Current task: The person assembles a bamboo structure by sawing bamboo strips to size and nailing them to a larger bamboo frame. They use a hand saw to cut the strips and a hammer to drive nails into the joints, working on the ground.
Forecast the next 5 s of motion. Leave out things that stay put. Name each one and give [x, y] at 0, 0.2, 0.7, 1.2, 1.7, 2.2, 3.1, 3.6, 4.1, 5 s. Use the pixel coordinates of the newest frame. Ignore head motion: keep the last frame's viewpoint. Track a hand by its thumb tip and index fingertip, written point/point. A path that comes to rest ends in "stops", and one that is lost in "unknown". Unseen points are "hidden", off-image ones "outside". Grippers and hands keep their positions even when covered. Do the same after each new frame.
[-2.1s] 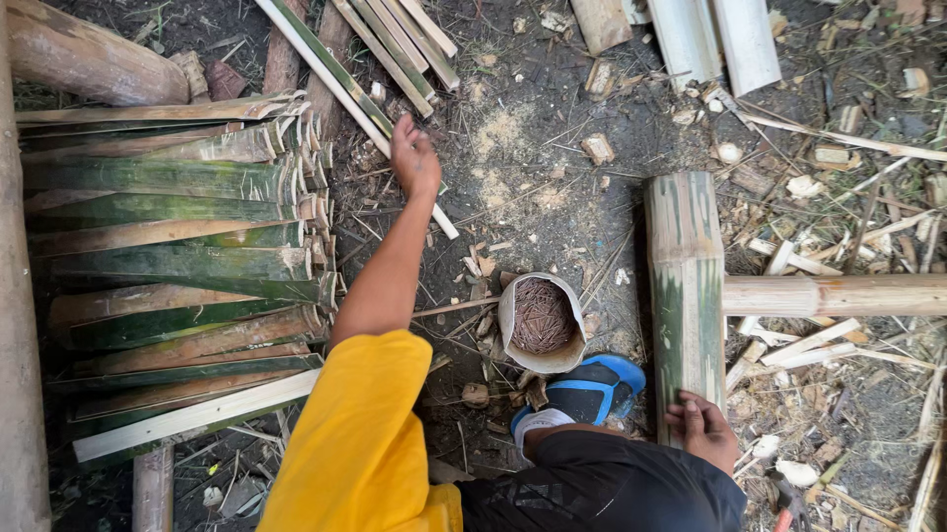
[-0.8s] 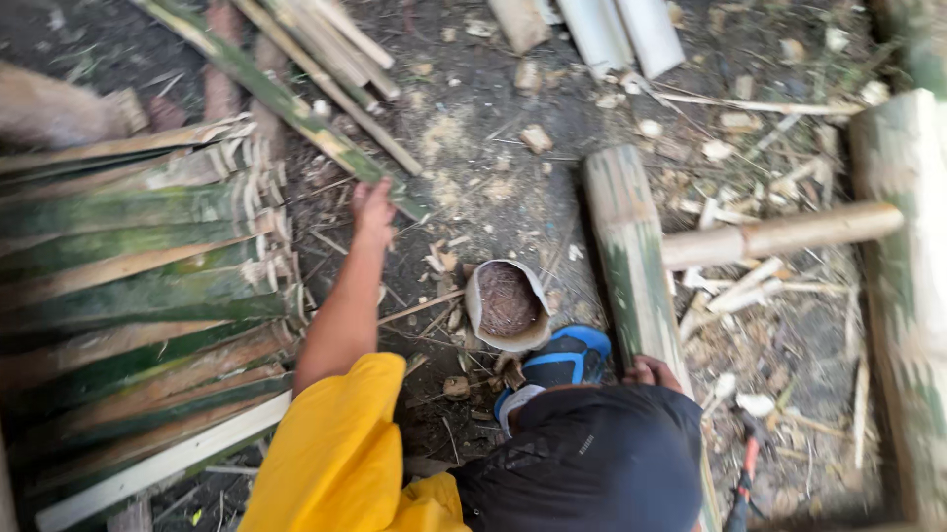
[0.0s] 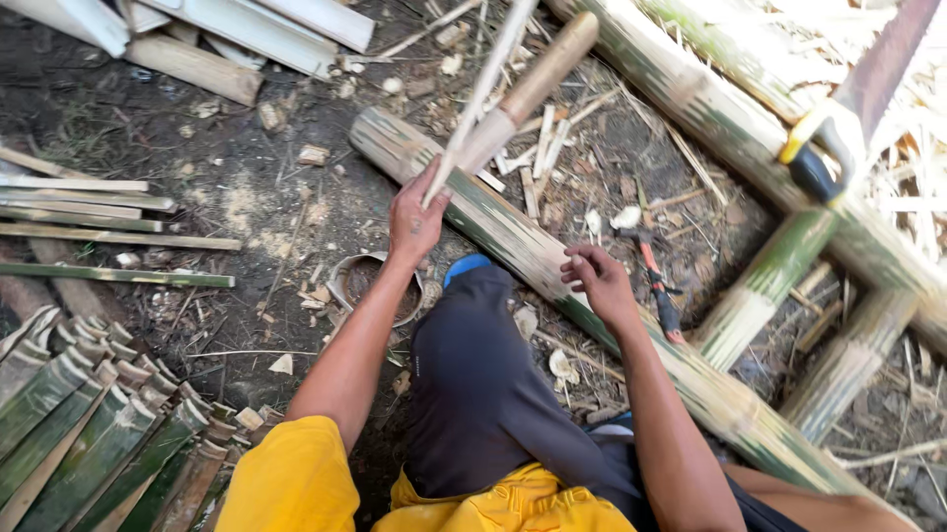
thin green and white bamboo strip: [482, 92] [569, 116] [625, 130] [636, 75] [636, 52] [641, 47] [648, 36] [644, 36] [550, 103] [456, 145]
hand saw with yellow and black handle: [858, 96] [858, 96] [858, 96] [858, 96] [858, 96] [858, 96] [858, 96] [858, 96] [931, 138] [526, 186]
left hand: [449, 192]/[437, 154] [491, 211]/[491, 171] [606, 121]/[602, 97] [644, 80]/[648, 50] [616, 77]/[617, 57] [620, 82]/[610, 76] [628, 69]/[614, 83] [624, 69]/[612, 86] [516, 147]/[502, 154] [438, 172]/[444, 186]
right hand: [576, 260]/[568, 255] [587, 253]/[577, 248] [638, 124]/[647, 113] [630, 96]/[625, 87] [720, 80]/[722, 77] [713, 80]/[716, 74] [708, 82]/[712, 72] [704, 76]/[705, 71] [850, 219]/[907, 193] [598, 280]/[608, 267]

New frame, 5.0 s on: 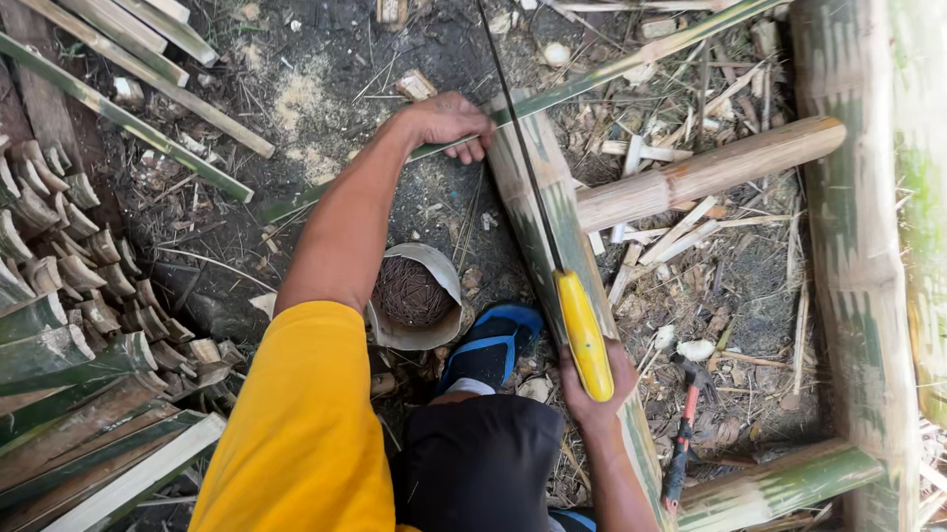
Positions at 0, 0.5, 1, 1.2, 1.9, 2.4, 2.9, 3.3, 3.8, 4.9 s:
thin green and white bamboo strip: [525, 106] [529, 107] [522, 99] [524, 101] [526, 96] [517, 81] [511, 86] [506, 89] [508, 83] [420, 156]
hand saw with yellow and black handle: [550, 244] [538, 254] [563, 309] [527, 203] [519, 168] [563, 275] [542, 207] [517, 150] [556, 254] [568, 271]
left hand: [488, 125]/[486, 141] [483, 119]/[470, 111] [481, 121]/[474, 97] [487, 123]/[477, 100] [483, 117]/[472, 95] [478, 102]/[469, 103] [477, 107]/[471, 105] [478, 106]/[467, 107] [474, 96]/[473, 92] [486, 104]/[486, 111]
right hand: [567, 347]/[585, 342] [547, 346]/[558, 337] [575, 414]/[584, 388] [543, 310]/[556, 289] [537, 279]/[544, 249] [585, 398]/[598, 381] [560, 323]/[571, 303] [545, 263]/[558, 247] [574, 353]/[585, 343] [584, 389]/[599, 379]

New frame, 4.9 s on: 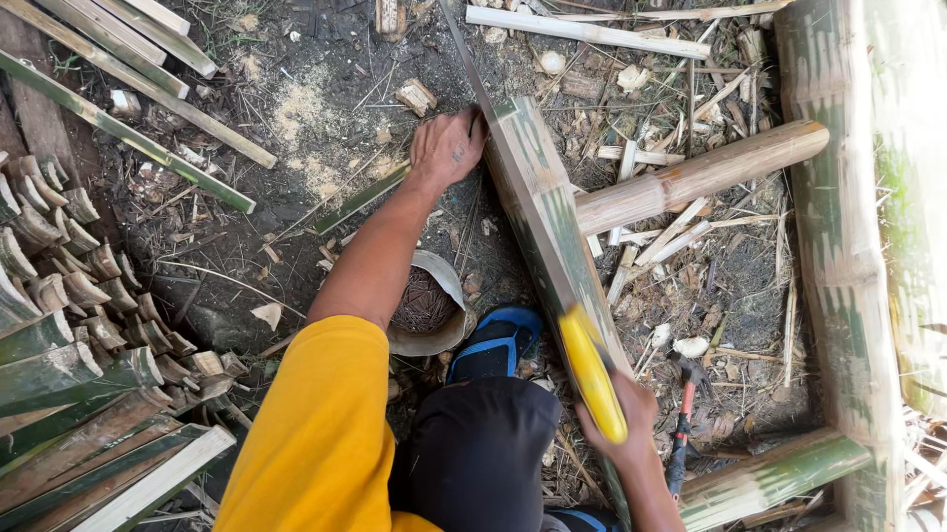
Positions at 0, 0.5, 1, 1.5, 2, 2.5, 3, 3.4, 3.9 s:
thin green and white bamboo strip: [410, 170] [408, 170] [411, 169] [385, 77] [403, 156] [418, 171] [417, 174] [416, 169] [388, 176]
hand saw with yellow and black handle: [555, 278] [518, 199] [507, 150] [596, 270] [557, 280] [551, 280] [521, 181] [535, 196] [609, 219]
left hand: [475, 118]/[475, 124] [475, 120]/[473, 126] [479, 113]/[470, 132] [392, 92]/[386, 74] [388, 164]/[390, 155] [482, 116]/[475, 98] [484, 119]/[472, 111] [473, 110]/[468, 102] [466, 121]/[458, 126]
right hand: [582, 399]/[597, 389] [544, 315]/[557, 304] [539, 267]/[554, 260] [600, 390]/[616, 390] [567, 391]/[582, 390] [570, 388]/[585, 385] [554, 310]/[572, 303] [559, 312]/[575, 307] [611, 347]/[626, 344]

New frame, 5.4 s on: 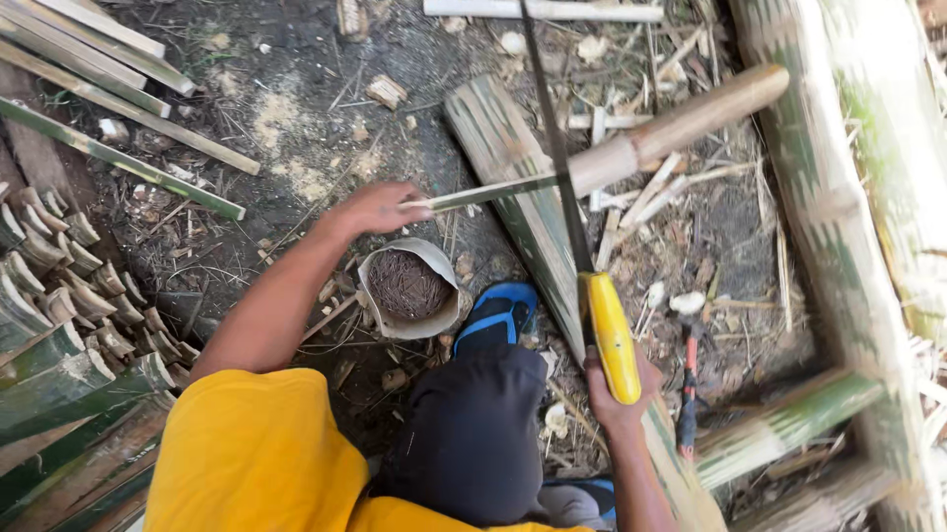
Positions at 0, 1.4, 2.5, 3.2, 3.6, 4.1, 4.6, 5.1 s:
thin green and white bamboo strip: [476, 195] [488, 135] [570, 292] [551, 267] [551, 267] [551, 267] [546, 256] [546, 256]
hand saw with yellow and black handle: [577, 236] [515, 262] [829, 280] [758, 272] stops
claw hammer with red and black handle: [690, 377] [690, 377] [690, 377] [693, 390] [634, 360] [604, 340] [600, 343] [604, 325]
left hand: [429, 218]/[422, 208] [476, 143]/[451, 166] [548, 285]/[577, 287] [430, 278]/[429, 275] [394, 288]/[395, 290] [417, 286]/[417, 282] [519, 216]/[521, 210] [516, 221]/[520, 216]
right hand: [592, 351]/[601, 350] [546, 386]/[551, 373] [791, 377]/[803, 379] [681, 392]/[685, 397] [606, 370]/[622, 359] [585, 351]/[598, 339] [581, 354]/[597, 346] [580, 354]/[593, 338]

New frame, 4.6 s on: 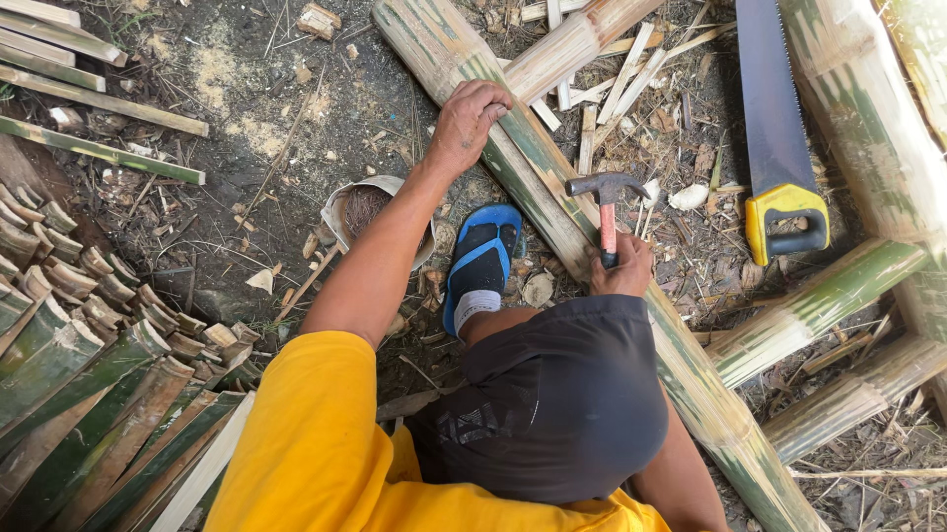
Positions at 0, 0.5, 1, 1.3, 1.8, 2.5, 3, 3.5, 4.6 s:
thin green and white bamboo strip: [545, 163] [545, 165] [548, 173] [541, 172] [538, 176] [538, 176] [560, 203] [569, 212] [584, 217]
claw hammer with red and black handle: [608, 231] [603, 188] [575, 160] [552, 161] [595, 211] [672, 335] [703, 394] [674, 383] [711, 373]
left hand: [505, 108]/[506, 102] [502, 114]/[505, 106] [505, 119]/[508, 108] [505, 121]/[507, 110] [463, 121]/[469, 107] [397, 236]/[397, 233] [652, 275]/[655, 269] [661, 270]/[678, 257] [648, 291]/[654, 282]
right hand: [591, 250]/[606, 239] [584, 228]/[596, 214] [574, 208]/[584, 190] [549, 205]/[563, 190] [583, 250]/[594, 241] [640, 354]/[639, 350] [662, 407]/[652, 399] [644, 386]/[627, 379] [669, 386]/[678, 378]

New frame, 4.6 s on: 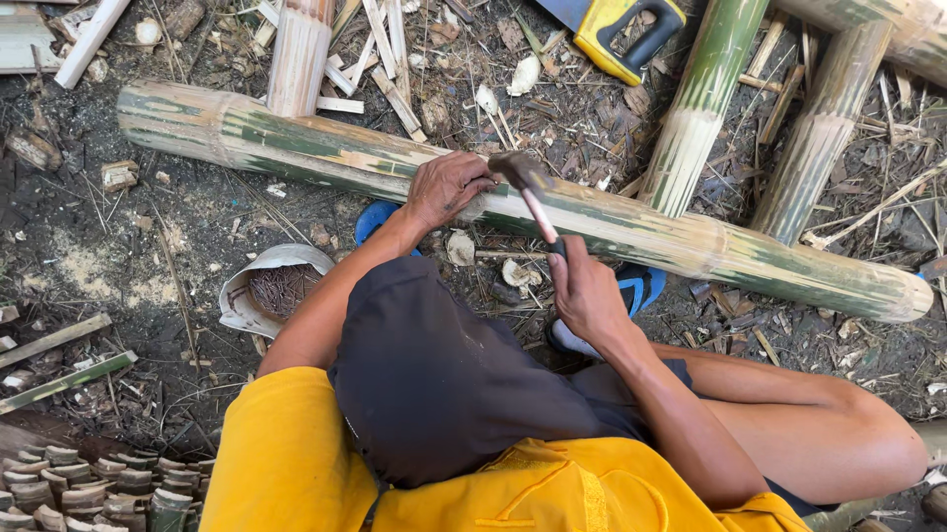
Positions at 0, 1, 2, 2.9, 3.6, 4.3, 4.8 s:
thin green and white bamboo strip: [407, 168] [403, 173] [403, 173] [405, 171] [405, 170] [406, 165] outside
claw hammer with red and black handle: [545, 225] [451, 179] [555, 188] [549, 232] [558, 247] [584, 192] [601, 170]
left hand: [493, 187]/[491, 175] [335, 237]/[330, 234] [343, 250]/[345, 235] [485, 185]/[482, 177] [480, 188]/[482, 179] [476, 191]/[482, 171] [398, 64]/[391, 8]
right hand: [553, 255]/[561, 241] [465, 217]/[475, 178] [552, 217]/[559, 198] [553, 264]/[553, 239] [558, 281]/[561, 253] [585, 230]/[594, 226] [613, 100]/[628, 77]

